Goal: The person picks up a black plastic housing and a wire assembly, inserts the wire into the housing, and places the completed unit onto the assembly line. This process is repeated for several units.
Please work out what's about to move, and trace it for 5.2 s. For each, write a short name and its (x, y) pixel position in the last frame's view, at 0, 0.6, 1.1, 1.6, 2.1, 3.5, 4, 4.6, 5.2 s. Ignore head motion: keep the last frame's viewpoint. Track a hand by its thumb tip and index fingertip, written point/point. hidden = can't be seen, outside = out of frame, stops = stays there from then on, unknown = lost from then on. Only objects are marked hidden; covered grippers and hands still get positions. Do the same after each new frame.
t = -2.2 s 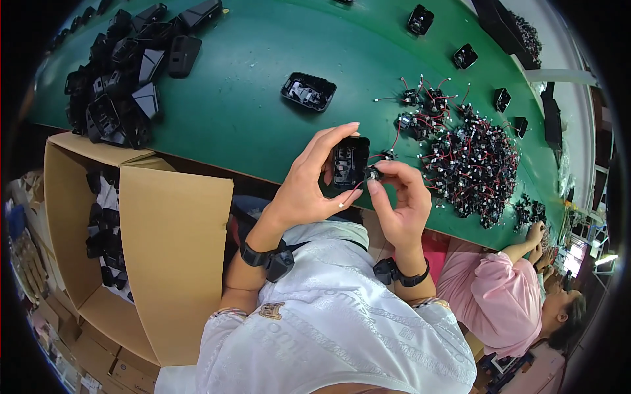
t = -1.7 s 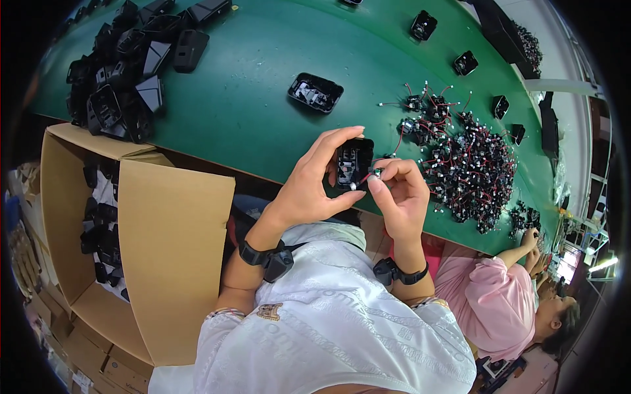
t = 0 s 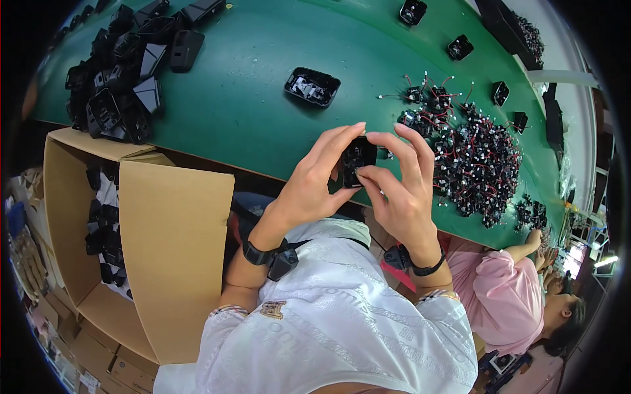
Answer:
black plastic housing: (358, 161) (361, 166) (360, 163) (363, 173) (362, 170) (539, 143) (534, 130) (517, 127) (515, 129)
left hand: (355, 186)/(361, 124) (354, 191)/(372, 130) (356, 190)/(366, 123) (360, 198)/(370, 144) (357, 196)/(369, 138) (324, 165)/(329, 137) (288, 137)/(295, 122) (282, 132)/(289, 120) (284, 134)/(294, 124)
right hand: (367, 179)/(369, 175) (373, 182)/(376, 178) (366, 180)/(369, 173) (369, 189)/(372, 183) (369, 197)/(368, 177) (550, 162)/(536, 134) (540, 142)/(535, 136) (515, 132)/(519, 131) (510, 137)/(516, 135)

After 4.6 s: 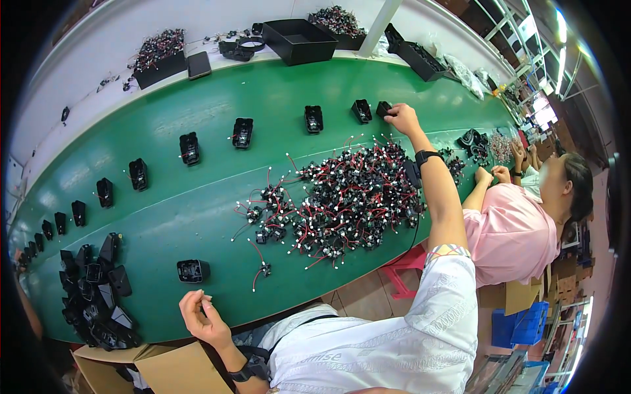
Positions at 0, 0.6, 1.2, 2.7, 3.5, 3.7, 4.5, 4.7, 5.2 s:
black plastic housing: (384, 109) (384, 113) (385, 107) (353, 139) stops
black plastic housing: (193, 271) (193, 271) (193, 271) (193, 271) (228, 290) (217, 291) (232, 304) (239, 307) (224, 311)
black module with red wire: (265, 271) (265, 271) (265, 271) (265, 271) (271, 265) (265, 269) (252, 289) (254, 288) (236, 302)
black module with red wire: hidden hidden hidden hidden (260, 269) (243, 267) stops
left hand: (203, 300)/(199, 292) (205, 300)/(204, 292) (199, 298)/(199, 293) (234, 280)/(203, 265) (247, 289)/(214, 270) (243, 283)/(202, 272) (255, 313)/(221, 279) (262, 309)/(223, 282) (256, 309)/(205, 289)
right hand: (386, 115)/(390, 110) (386, 124)/(390, 116) (384, 117)/(389, 113) (294, 280)/(287, 266) (270, 267)/(266, 255) (266, 268)/(260, 263) (263, 287)/(258, 281) (263, 283)/(259, 279) (246, 296)/(241, 291)

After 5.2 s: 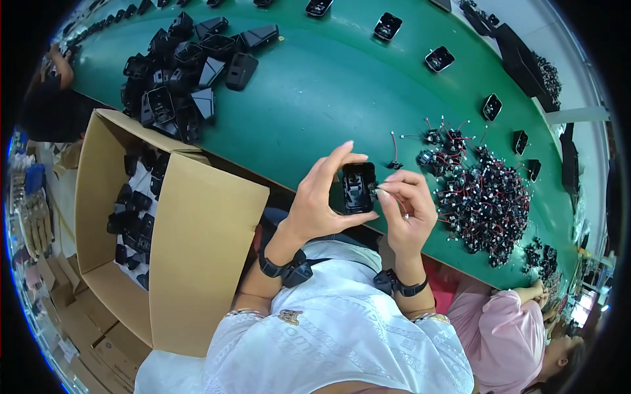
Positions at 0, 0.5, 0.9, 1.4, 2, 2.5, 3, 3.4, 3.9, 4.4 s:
black plastic housing: (358, 187) (361, 195) (364, 192) (370, 198) (367, 203) (360, 200) (353, 197) (349, 192) (356, 200) (345, 203)
black module with red wire: (376, 190) (365, 212) (370, 210) (375, 199) (378, 204) (378, 187) (372, 186) (390, 198) (355, 216) (352, 212)
left hand: (372, 213)/(356, 152) (375, 222)/(361, 163) (365, 218)/(354, 165) (369, 232)/(354, 165) (371, 247)/(362, 168) (357, 252)/(357, 163) (345, 256)/(351, 162) (362, 240)/(344, 157) (367, 242)/(356, 165) (371, 240)/(365, 166)
right hand: (378, 193)/(383, 185) (367, 210)/(374, 206) (366, 213)/(376, 213) (371, 205)/(377, 197) (374, 214)/(382, 205) (374, 194)/(389, 181) (372, 194)/(381, 184) (387, 204)/(406, 199) (355, 218)/(369, 218) (364, 213)/(370, 208)

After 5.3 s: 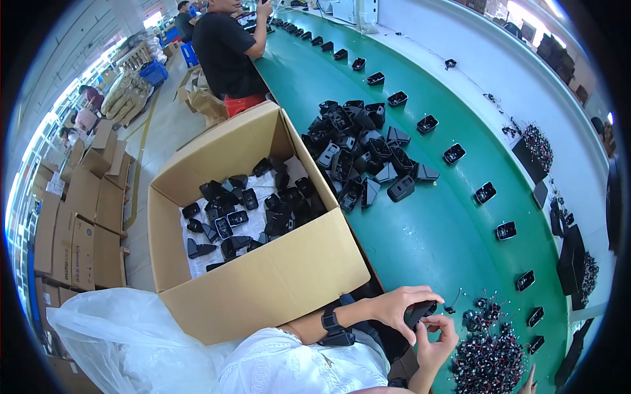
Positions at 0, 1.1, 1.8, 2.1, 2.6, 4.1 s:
black plastic housing: (419, 313) (415, 313) (410, 319) (411, 326) (412, 317) (557, 353)
left hand: (411, 347)/(442, 301) (407, 346)/(438, 295) (400, 350)/(437, 310) (402, 360)/(449, 309) outside outside/(437, 383)
right hand: (418, 325)/(428, 319) (424, 335)/(436, 325) (411, 333)/(419, 324) (415, 339)/(421, 335) (418, 334)/(423, 334) (550, 356)/(554, 359)

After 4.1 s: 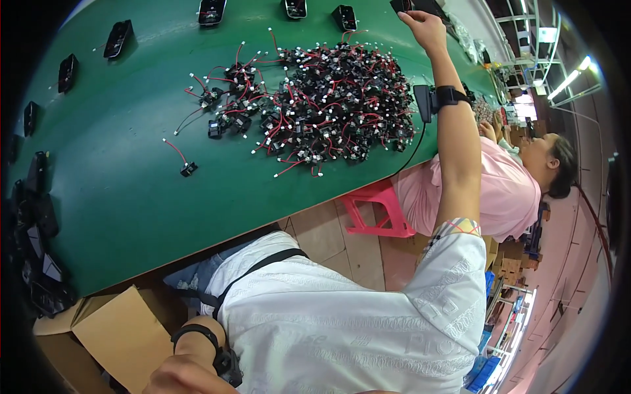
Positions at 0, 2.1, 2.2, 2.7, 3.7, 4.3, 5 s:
black plastic housing: (406, 6) (384, 26) (385, 26) (376, 22) stops
black module with red wire: (188, 169) (188, 169) (188, 169) (188, 169) (188, 169) (185, 183) (182, 198)
left hand: outside outside outside outside outside outside (60, 209)/(31, 212)
right hand: (398, 15)/(408, 13) (384, 35)/(393, 33) (385, 35)/(393, 34) (403, 12)/(404, 3) (186, 208)/(169, 183) (190, 199)/(173, 177) (184, 201)/(171, 193)

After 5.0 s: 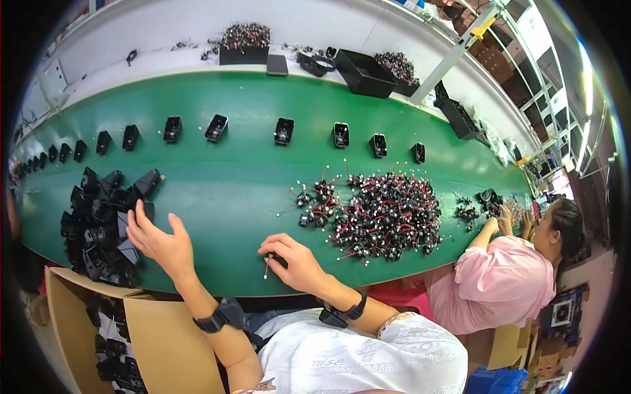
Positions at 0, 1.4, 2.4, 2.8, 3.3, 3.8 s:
black plastic housing: (145, 212) (231, 259) (259, 273) (263, 274) (257, 265) (250, 264)
black module with red wire: (271, 256) (251, 268) (261, 258) (263, 255) (268, 251) (261, 267)
left hand: (167, 218)/(140, 200) (209, 252)/(221, 230) (240, 251)/(260, 247) (256, 260)/(267, 250) (269, 260)/(265, 239) (240, 251)/(246, 242)
right hand: (270, 259)/(264, 250) (258, 268)/(258, 262) (266, 259)/(267, 253) (270, 260)/(270, 252) (273, 253)/(274, 245) (270, 266)/(269, 260)

